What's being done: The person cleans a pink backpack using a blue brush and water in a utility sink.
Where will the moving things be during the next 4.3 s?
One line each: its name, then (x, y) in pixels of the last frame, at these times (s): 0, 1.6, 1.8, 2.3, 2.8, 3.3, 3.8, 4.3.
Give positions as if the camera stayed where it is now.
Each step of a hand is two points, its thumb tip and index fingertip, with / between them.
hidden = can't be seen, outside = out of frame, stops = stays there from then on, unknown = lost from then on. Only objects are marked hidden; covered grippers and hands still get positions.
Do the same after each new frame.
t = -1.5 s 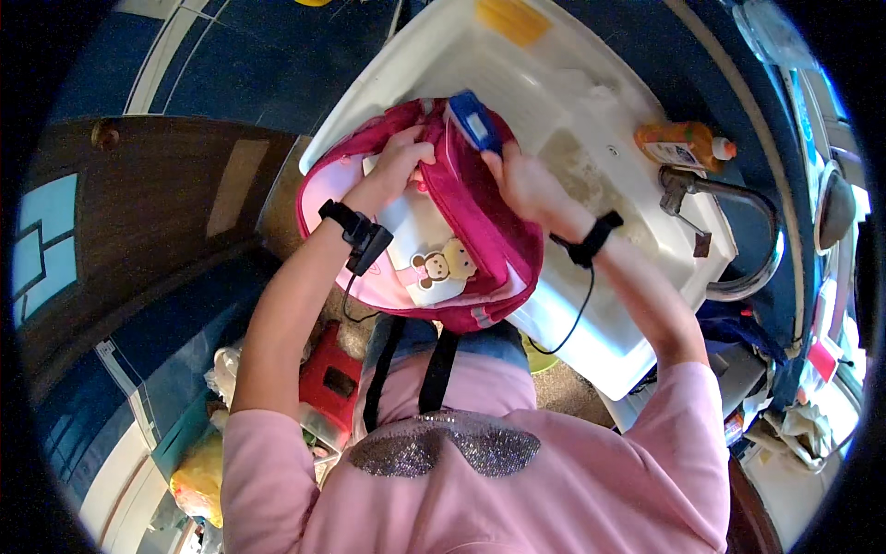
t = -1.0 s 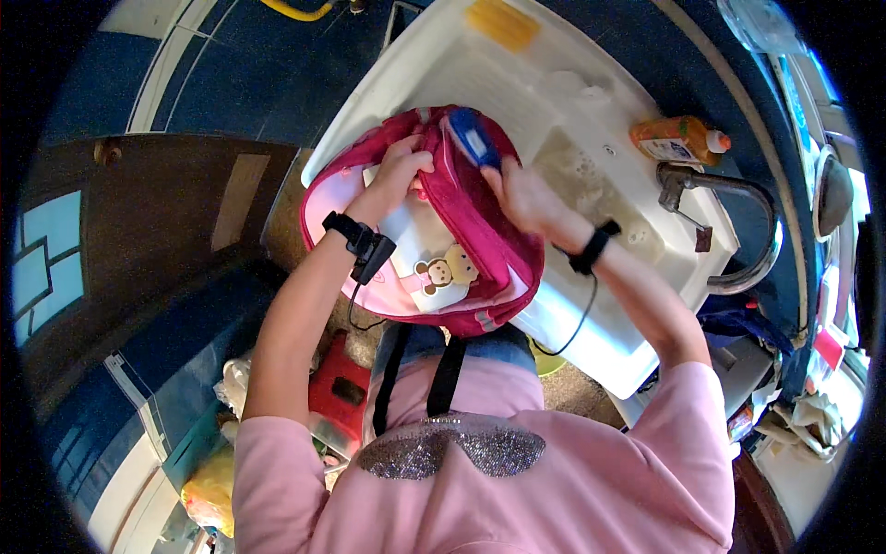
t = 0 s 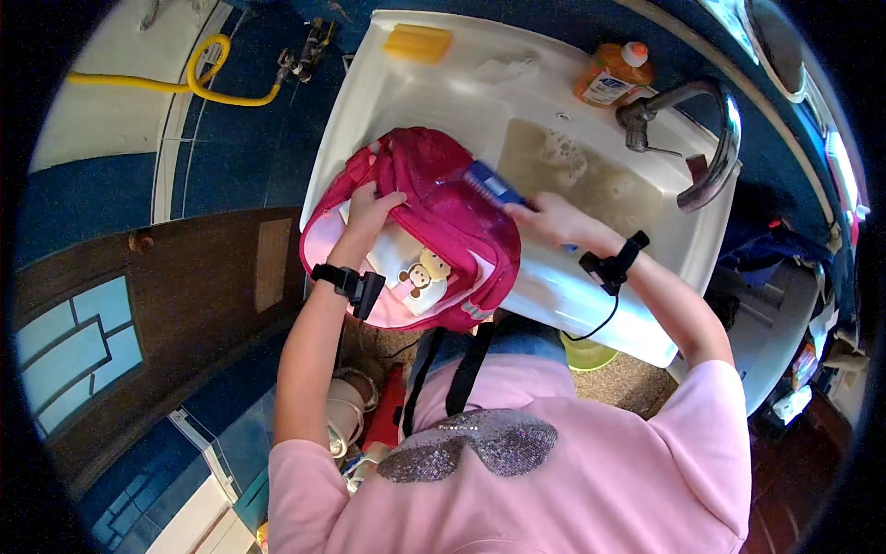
blue scrub brush: (497, 190) (566, 209) (589, 235) stops
dark brown scouring pad: (698, 168) (698, 168) (698, 168) (698, 168) (698, 168) (698, 168) (698, 168) (674, 143)
left hand: (403, 194)/(404, 185) (388, 179)/(380, 176) (396, 186)/(392, 179) (406, 289)/(407, 263) (538, 423)/(550, 408) (625, 421)/(630, 415) (709, 212)/(707, 212) (672, 155)/(664, 156)
right hand: (507, 210)/(534, 231) (589, 229)/(590, 228) (641, 266)/(641, 260) (613, 425)/(623, 418) (554, 461)/(554, 457) (559, 461)/(562, 456) (573, 460)/(577, 458) (588, 470)/(591, 468)

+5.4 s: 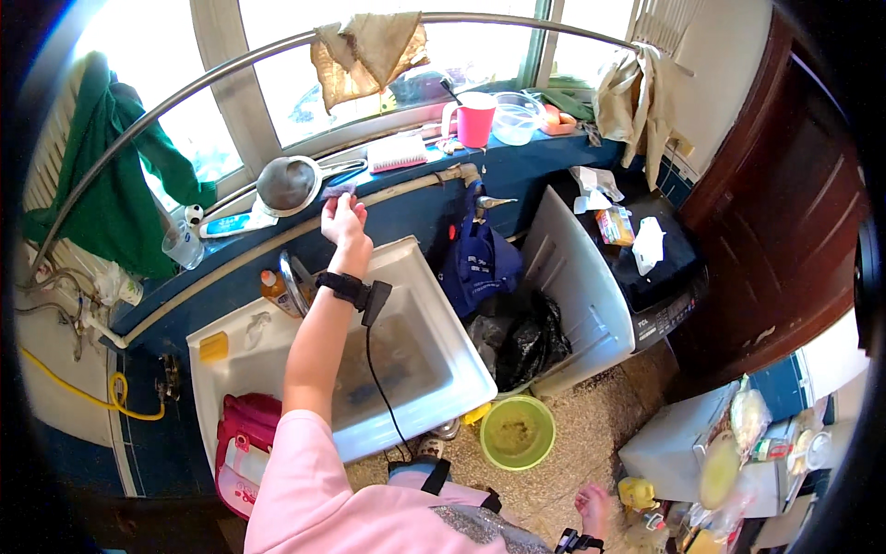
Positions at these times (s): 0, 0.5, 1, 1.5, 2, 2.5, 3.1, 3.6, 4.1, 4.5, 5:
white detergent bag: hidden hidden outside outside outside outside (578, 545) (598, 503) (555, 383) (540, 354) (506, 304)
left hand: (346, 193)/(340, 194) (340, 184)/(346, 189) (460, 244)/(465, 248) (536, 370)/(541, 376) (579, 490)/(577, 487) (578, 507)/(573, 507) (516, 521)/(524, 504) (521, 511)/(546, 451) (495, 463)/(502, 409) (485, 428)/(506, 395) (444, 376)/(471, 351)
right hand: (587, 489)/(592, 485) (587, 505)/(588, 503) outside outside outside outside outside (638, 531)/(651, 535) (542, 348)/(582, 362) (480, 273)/(505, 278) (527, 328)/(515, 301)

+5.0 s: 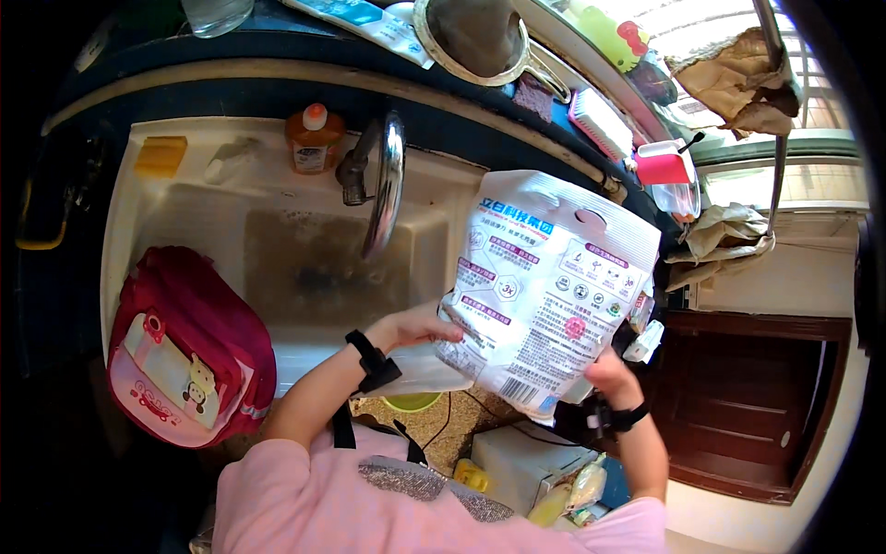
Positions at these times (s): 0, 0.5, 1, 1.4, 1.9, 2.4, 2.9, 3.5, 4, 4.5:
white detergent bag: (544, 294) (516, 289) (506, 278) (499, 273) (526, 312) (520, 438) (452, 475) (407, 453) (344, 461) (360, 464)
left hand: (461, 337)/(482, 311) (447, 311)/(461, 314) (439, 292)/(453, 295) (444, 293)/(449, 270) (471, 347)/(473, 314) (479, 461)/(494, 427) (443, 480)/(458, 465) (438, 436)/(455, 417) (443, 449)/(461, 434) (444, 459)/(460, 444)
right hand: (585, 364)/(570, 313) (548, 300)/(539, 297) (535, 281)/(525, 280) (523, 302)/(516, 295) (530, 359)/(530, 337) (567, 476)/(579, 458) (473, 512)/(468, 508) (397, 465)/(392, 464) (344, 463)/(340, 460) (359, 456)/(355, 455)

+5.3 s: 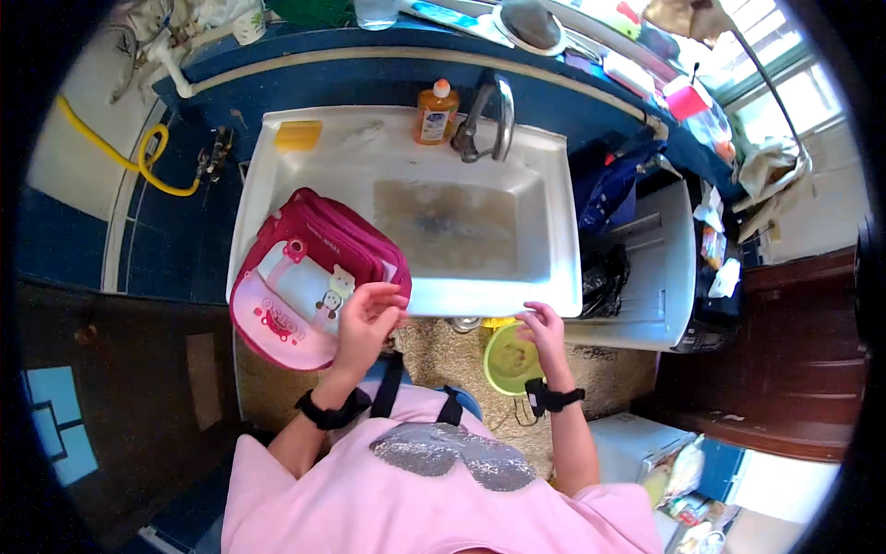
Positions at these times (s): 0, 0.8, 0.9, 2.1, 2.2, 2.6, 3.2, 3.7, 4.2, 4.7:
pink backpack: (316, 280) (316, 280) (316, 280) (316, 280) (316, 280) (322, 284) (312, 291) (315, 288) (307, 297) (319, 287)
blue scrub brush: (446, 223) hidden hidden (430, 231) (429, 223) (452, 215) (522, 174) (526, 173) (535, 161) (448, 209)
left hand: (394, 311)/(394, 293) (326, 317)/(317, 303) (327, 320)/(318, 306) (344, 309)/(333, 302) (342, 294)/(329, 292) (339, 239)/(300, 248) (322, 245)/(293, 246) (324, 245)/(297, 249) (304, 248)/(295, 255) (323, 243)/(324, 250)
right hand: (524, 315)/(525, 306) (487, 228)/(488, 228) (479, 234)/(481, 234) (441, 245)/(450, 249) (440, 244)/(453, 253) (461, 235)/(473, 250) (519, 202)/(527, 205) (521, 201)/(529, 204) (527, 185)/(521, 199) (468, 244)/(471, 261)

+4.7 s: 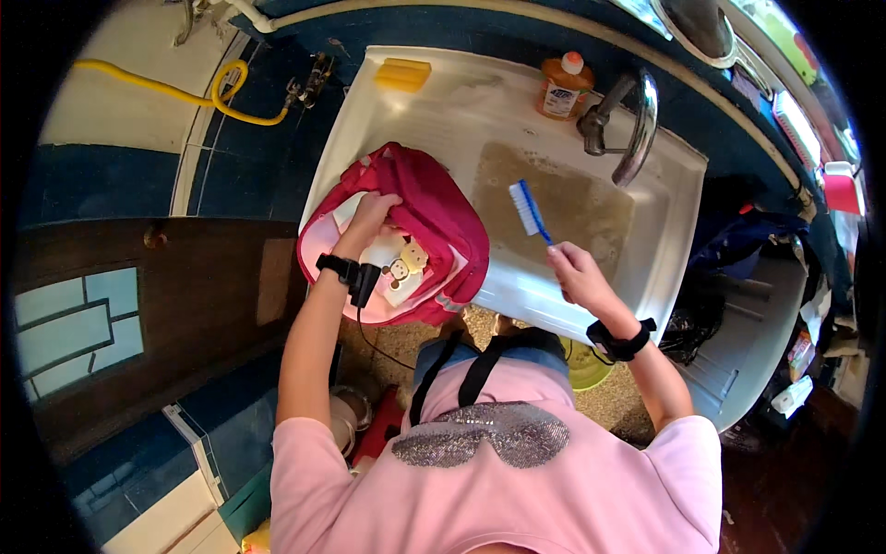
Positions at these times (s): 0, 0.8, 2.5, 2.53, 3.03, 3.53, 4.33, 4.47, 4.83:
blue scrub brush: (529, 212) (397, 163) (406, 168) (415, 177) (418, 181) (424, 159) (543, 186) (554, 210) (431, 188)
left hand: (402, 197)/(404, 201) (385, 198)/(389, 197) (388, 192)/(389, 195) (389, 191)/(390, 195) (392, 190)/(388, 197) (419, 203)/(417, 218) (416, 210)/(416, 217) (409, 214)/(410, 219) (407, 214)/(415, 213)
right hand: (550, 250)/(550, 267) (417, 184)/(437, 187) (427, 191)/(436, 184) (436, 200)/(446, 195) (440, 207)/(451, 199) (449, 183)/(458, 178) (540, 200)/(550, 207) (545, 215)/(557, 220) (451, 206)/(469, 196)

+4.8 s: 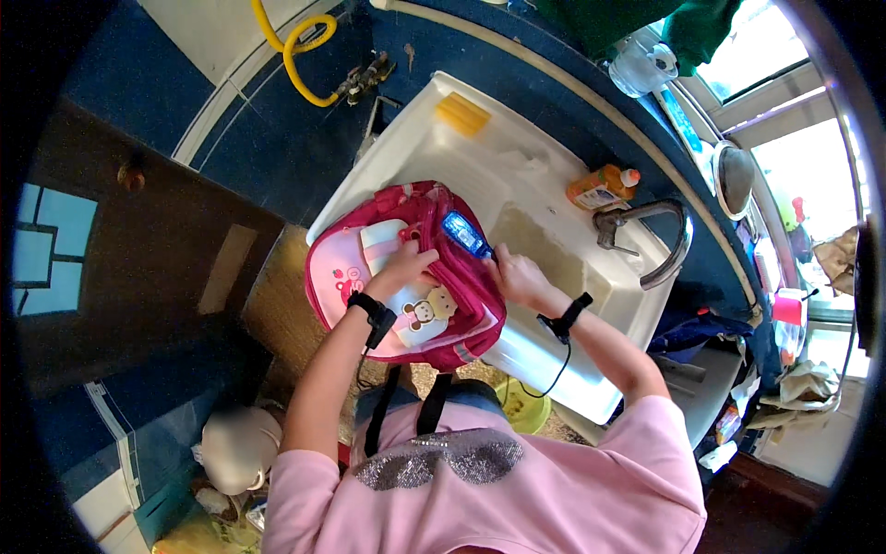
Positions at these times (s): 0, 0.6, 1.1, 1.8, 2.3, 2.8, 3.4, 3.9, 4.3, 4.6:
blue scrub brush: (468, 237) (454, 204) (450, 191) (449, 228) (443, 192) (481, 260) (453, 210) (447, 227) (449, 248) (444, 181)
left hand: (431, 252)/(434, 252) (431, 253)/(437, 247) (424, 254)/(424, 257) (426, 256)/(430, 247) (423, 250)/(428, 248) (441, 218)/(426, 230) (420, 233)/(420, 233) (421, 237)/(423, 235) (417, 238)/(420, 233) (425, 235)/(427, 232)
right hand: (485, 260)/(498, 256) (466, 227)/(478, 229) (459, 217)/(467, 226) (464, 246)/(474, 251) (450, 211)/(458, 219) (489, 287)/(492, 300) (461, 230)/(469, 243) (463, 244)/(472, 250) (465, 265)/(476, 271) (451, 203)/(459, 217)

